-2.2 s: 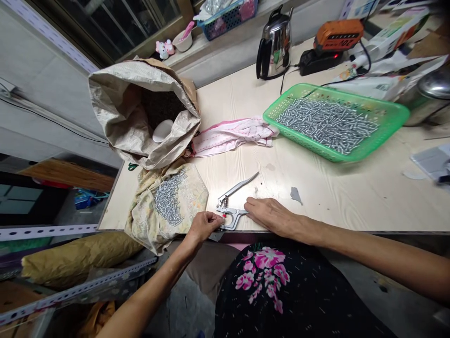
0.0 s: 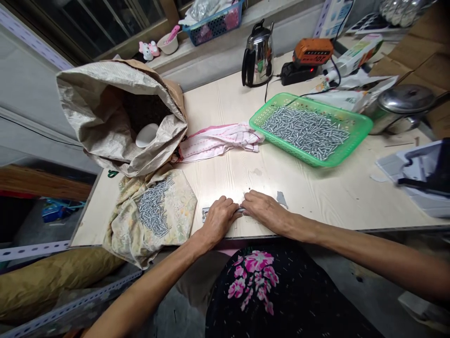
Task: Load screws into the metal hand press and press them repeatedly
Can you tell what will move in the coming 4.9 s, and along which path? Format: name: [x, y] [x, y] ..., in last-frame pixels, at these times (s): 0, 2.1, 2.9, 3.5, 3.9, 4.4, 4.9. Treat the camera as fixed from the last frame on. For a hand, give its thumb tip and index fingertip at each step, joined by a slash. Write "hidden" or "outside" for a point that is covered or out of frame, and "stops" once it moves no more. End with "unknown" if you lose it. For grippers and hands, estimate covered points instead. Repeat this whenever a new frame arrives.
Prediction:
left hand: [241, 213]/[238, 212] [170, 188]/[173, 190] [174, 185]/[177, 187] [201, 224]/[201, 225] [208, 223]/[206, 226] [213, 230]/[207, 235] [213, 228]/[205, 235]

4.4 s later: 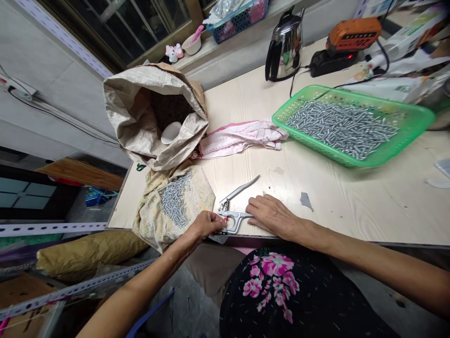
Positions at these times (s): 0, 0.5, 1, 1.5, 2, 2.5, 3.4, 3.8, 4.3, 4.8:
left hand: [231, 225]/[224, 229] [231, 223]/[222, 229] [250, 220]/[250, 199] [254, 214]/[256, 209] [261, 230]/[265, 215] [278, 247]/[273, 223] [187, 186]/[186, 191] [186, 188]/[188, 192] [199, 193]/[201, 194] [220, 220]/[221, 224]
right hand: [250, 217]/[250, 212] [257, 219]/[246, 188] [256, 219]/[245, 191] [260, 213]/[260, 210] [261, 206]/[259, 195] [241, 199]/[241, 197] [304, 137]/[291, 132] [248, 219]/[248, 220] [247, 217]/[248, 223] [250, 219]/[248, 225]

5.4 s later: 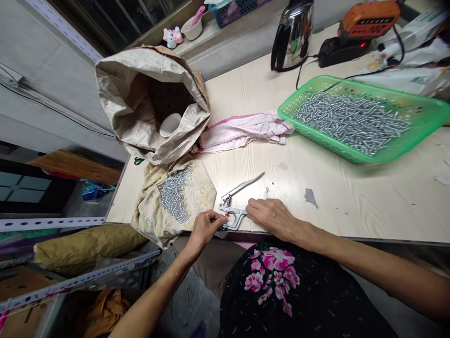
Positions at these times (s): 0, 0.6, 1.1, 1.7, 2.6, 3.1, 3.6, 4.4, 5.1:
metal hand press pliers: [236, 208] [236, 208] [239, 208] [240, 198] [236, 203] [235, 208] [231, 205] [237, 204] [237, 203]
small silver screw: hidden hidden hidden hidden hidden hidden hidden [223, 206] [228, 216]
left hand: [227, 217]/[224, 222] [228, 217]/[223, 222] [250, 217]/[251, 195] [255, 202]/[251, 194] [279, 231]/[275, 208] [281, 236]/[271, 219] [188, 176]/[187, 179] [222, 206]/[222, 208] [229, 214]/[227, 218]
right hand: [249, 213]/[251, 214] [256, 215]/[245, 187] [255, 216]/[246, 187] [260, 199]/[260, 196] [253, 173]/[254, 172] [217, 209]/[219, 211] [318, 129]/[306, 118] [257, 209]/[258, 217] [258, 209]/[257, 216]

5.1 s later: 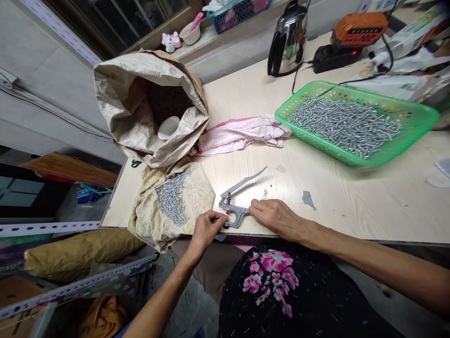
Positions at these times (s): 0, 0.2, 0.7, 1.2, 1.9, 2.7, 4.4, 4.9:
metal hand press pliers: [236, 207] [236, 208] [237, 210] [239, 208] [236, 204] [235, 195] [235, 212] [240, 210]
left hand: [228, 217]/[226, 221] [229, 220]/[226, 226] [229, 221]/[226, 227] [258, 221]/[259, 194] [258, 214]/[258, 207] [257, 197]/[256, 195] [187, 174]/[189, 177] [190, 176]/[192, 178]
right hand: [257, 211]/[256, 218] [253, 214]/[254, 217] [257, 217]/[246, 187] [257, 220]/[249, 192] [264, 215]/[265, 208] [260, 196]/[262, 192] [323, 136]/[307, 118] [257, 215]/[259, 217]

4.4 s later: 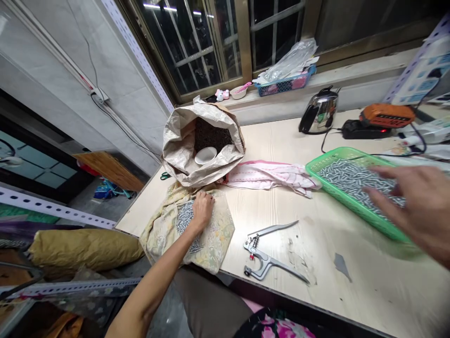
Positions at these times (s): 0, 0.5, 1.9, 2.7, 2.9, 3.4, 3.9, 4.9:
metal hand press pliers: [262, 253] [264, 252] [264, 253] [266, 255] [267, 255] [269, 249] [260, 244] [259, 251]
left hand: [212, 198]/[212, 201] [214, 201]/[214, 202] [255, 266]/[247, 270] [256, 264]/[246, 269] [255, 264]/[246, 267] [287, 272]/[295, 242] [291, 260]/[282, 258] [321, 327]/[315, 284]
right hand: [367, 201]/[349, 181] [281, 265]/[282, 267] [283, 269]/[284, 272] [293, 271]/[280, 236] [295, 269]/[282, 241] [299, 280]/[295, 245] [294, 257]/[298, 259] [273, 233]/[271, 231]

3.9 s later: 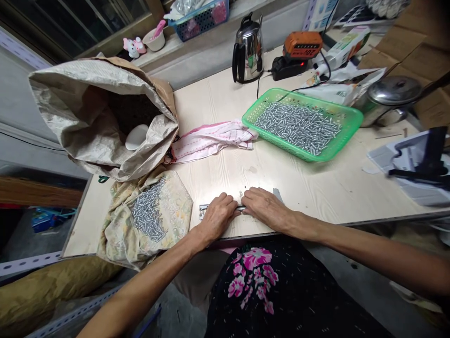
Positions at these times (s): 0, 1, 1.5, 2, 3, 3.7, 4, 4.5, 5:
metal hand press pliers: [215, 210] [215, 216] [212, 222] [215, 216] stops
small silver screw: hidden hidden hidden hidden hidden hidden hidden [194, 213] [204, 227]
left hand: [241, 212]/[235, 213] [264, 250]/[259, 222] [263, 255]/[257, 227] [161, 181]/[166, 181] [176, 212]/[181, 205] [173, 209]/[176, 208] [173, 211]/[175, 211] [193, 214]/[194, 213] [206, 225]/[204, 228]
right hand: [243, 208]/[246, 209] [221, 197]/[221, 195] [184, 221]/[185, 224] [272, 161]/[260, 149] [235, 205]/[232, 207] [253, 150]/[255, 149] [255, 150]/[255, 150] [269, 134]/[270, 123] [235, 220]/[237, 224]

